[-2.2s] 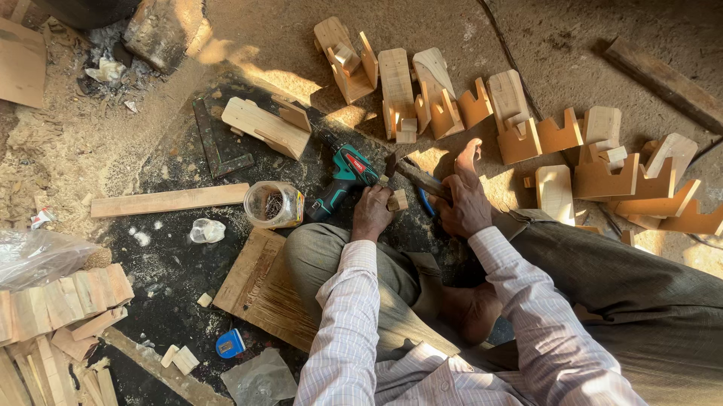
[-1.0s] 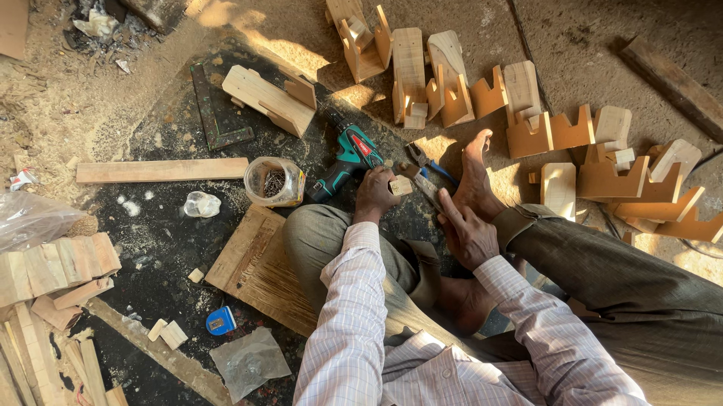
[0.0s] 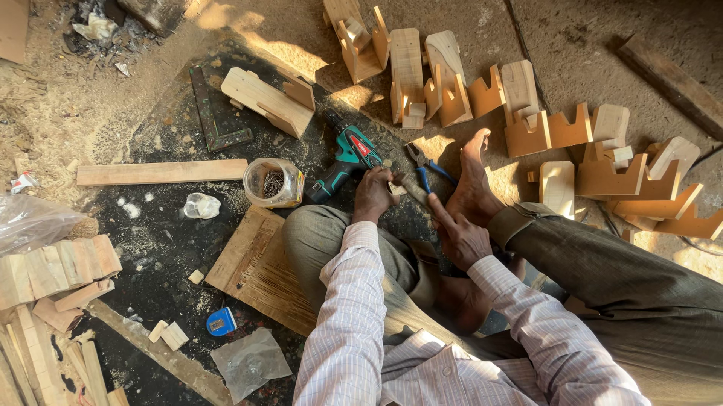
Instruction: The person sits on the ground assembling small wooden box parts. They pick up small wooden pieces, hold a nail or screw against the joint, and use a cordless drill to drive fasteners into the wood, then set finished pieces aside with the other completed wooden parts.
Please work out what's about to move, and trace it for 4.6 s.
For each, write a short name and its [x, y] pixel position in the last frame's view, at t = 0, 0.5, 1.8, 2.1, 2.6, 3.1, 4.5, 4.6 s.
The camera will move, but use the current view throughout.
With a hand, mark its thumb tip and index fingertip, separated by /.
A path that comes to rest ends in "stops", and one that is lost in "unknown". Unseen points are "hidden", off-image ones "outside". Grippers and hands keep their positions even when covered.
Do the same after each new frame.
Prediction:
wooden-handled hammer: [417, 193] [433, 196] [418, 194] [413, 197] [420, 190] [434, 192] [426, 189] [416, 192]
right hand: [436, 227]/[434, 197] [441, 224]/[447, 197] [436, 230]/[434, 201] [440, 233]/[430, 202] [436, 224]/[435, 196] [442, 223]/[449, 195] [438, 221]/[440, 192] [439, 225]/[432, 195]

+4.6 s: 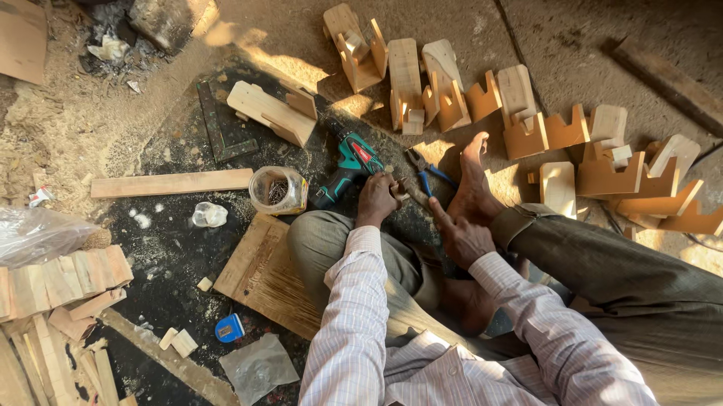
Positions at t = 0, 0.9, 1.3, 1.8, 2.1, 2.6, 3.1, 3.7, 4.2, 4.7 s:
wooden-handled hammer: [419, 197] [417, 201] [423, 191] [417, 199] [428, 196] [439, 219] [435, 222] stops
small wooden block assembly: [401, 192] [401, 188] [402, 192] [403, 187] [403, 191] [406, 188] [384, 161] [290, 116] [286, 104] [288, 105]
left hand: [404, 197]/[393, 184] [402, 198]/[395, 185] [403, 198]/[395, 186] [402, 191]/[396, 181] [405, 196]/[398, 182] [397, 189]/[393, 174] [377, 157]/[374, 154] [279, 114]/[274, 118] [287, 122]/[275, 108] [291, 125]/[276, 112]
right hand: [443, 229]/[435, 200] [442, 231]/[433, 204] [442, 228]/[440, 198] [444, 234]/[430, 207] [444, 229]/[444, 201] [441, 240]/[442, 230] [438, 242]/[441, 231] stops

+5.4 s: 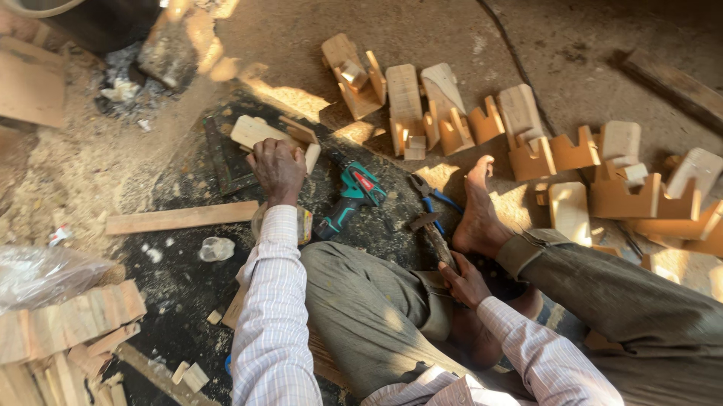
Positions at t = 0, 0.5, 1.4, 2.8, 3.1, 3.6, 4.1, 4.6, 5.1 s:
small wooden block assembly: [415, 148] [415, 148] [405, 203] [402, 213] [403, 210] [396, 210] [400, 213] [399, 214] [393, 217]
left hand: [297, 152]/[288, 150] [419, 178]/[404, 174] [409, 209]/[411, 210] [383, 219]/[354, 206] [419, 218]/[377, 209] [409, 226]/[381, 208] [400, 231]/[389, 206] [386, 229]/[383, 205] [374, 162]/[326, 165]
right hand: [441, 264]/[445, 252] [439, 268]/[452, 260] [439, 270]/[455, 264] [449, 260]/[461, 247] [443, 261]/[455, 247] [439, 262]/[448, 246] stops

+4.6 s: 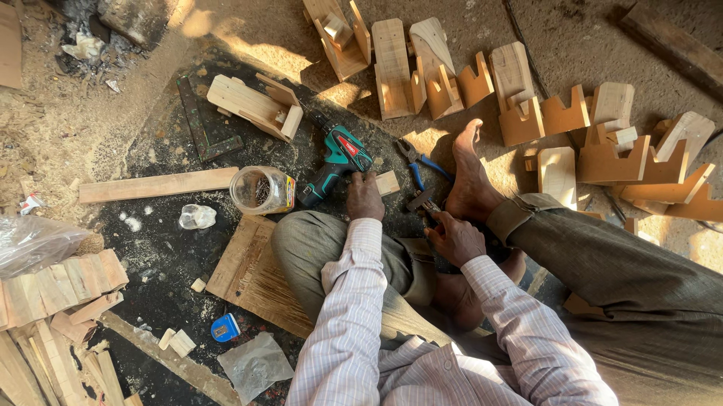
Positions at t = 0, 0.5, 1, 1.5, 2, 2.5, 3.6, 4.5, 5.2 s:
wooden-handled hammer: [430, 210] [430, 210] [423, 206] [428, 217] [434, 235] stops
small wooden block assembly: [386, 183] [380, 185] [380, 185] [380, 185] [389, 179] [400, 176] [398, 180] [394, 182] [402, 180]
teal cordless drill: [342, 155] [344, 150] [341, 126] [436, 176] [486, 176] [443, 171] [418, 176] [406, 179] [412, 171]
left hand: [374, 199]/[371, 174] [362, 129]/[312, 133] [364, 123]/[337, 129] [425, 143]/[423, 150] [395, 197]/[369, 165] [399, 191]/[389, 168] [400, 195]/[390, 172] stops
right hand: [426, 232]/[436, 216] [427, 230]/[436, 216] [417, 223]/[425, 206] [417, 201]/[424, 169] [470, 196]/[480, 162] [440, 187]/[449, 186] [423, 202]/[422, 174] [414, 206]/[413, 174] [427, 201]/[419, 169]

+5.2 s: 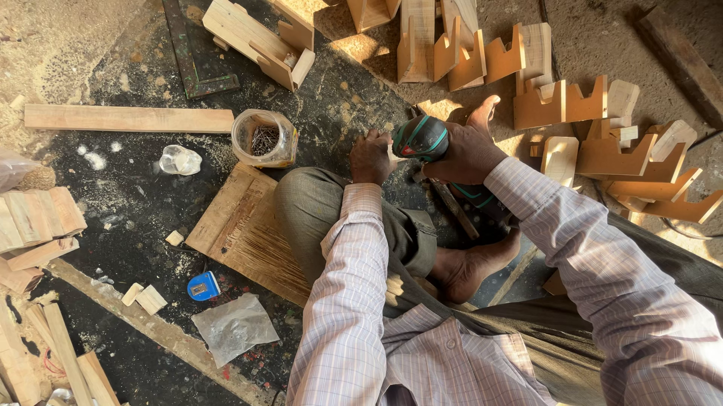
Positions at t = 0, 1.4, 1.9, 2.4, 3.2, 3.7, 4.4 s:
teal cordless drill: [424, 141] [412, 146] [413, 145] [412, 147] [414, 147] [404, 148] [404, 147]
right hand: [425, 176]/[420, 142] [419, 180]/[402, 132] [419, 182]/[403, 128] [420, 177]/[399, 128] stops

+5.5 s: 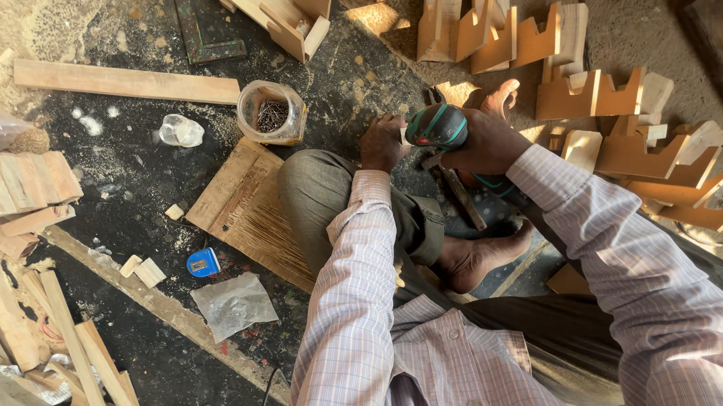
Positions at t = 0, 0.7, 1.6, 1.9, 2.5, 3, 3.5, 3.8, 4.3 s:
teal cordless drill: [441, 129] [449, 123] [447, 126] [442, 128] [431, 128] [430, 129] [424, 131] stops
right hand: [444, 165]/[431, 125] [452, 160]/[451, 130] [449, 163]/[446, 130] [445, 164]/[437, 130] [435, 166]/[430, 127] [435, 165]/[430, 126] [429, 169]/[413, 111] stops

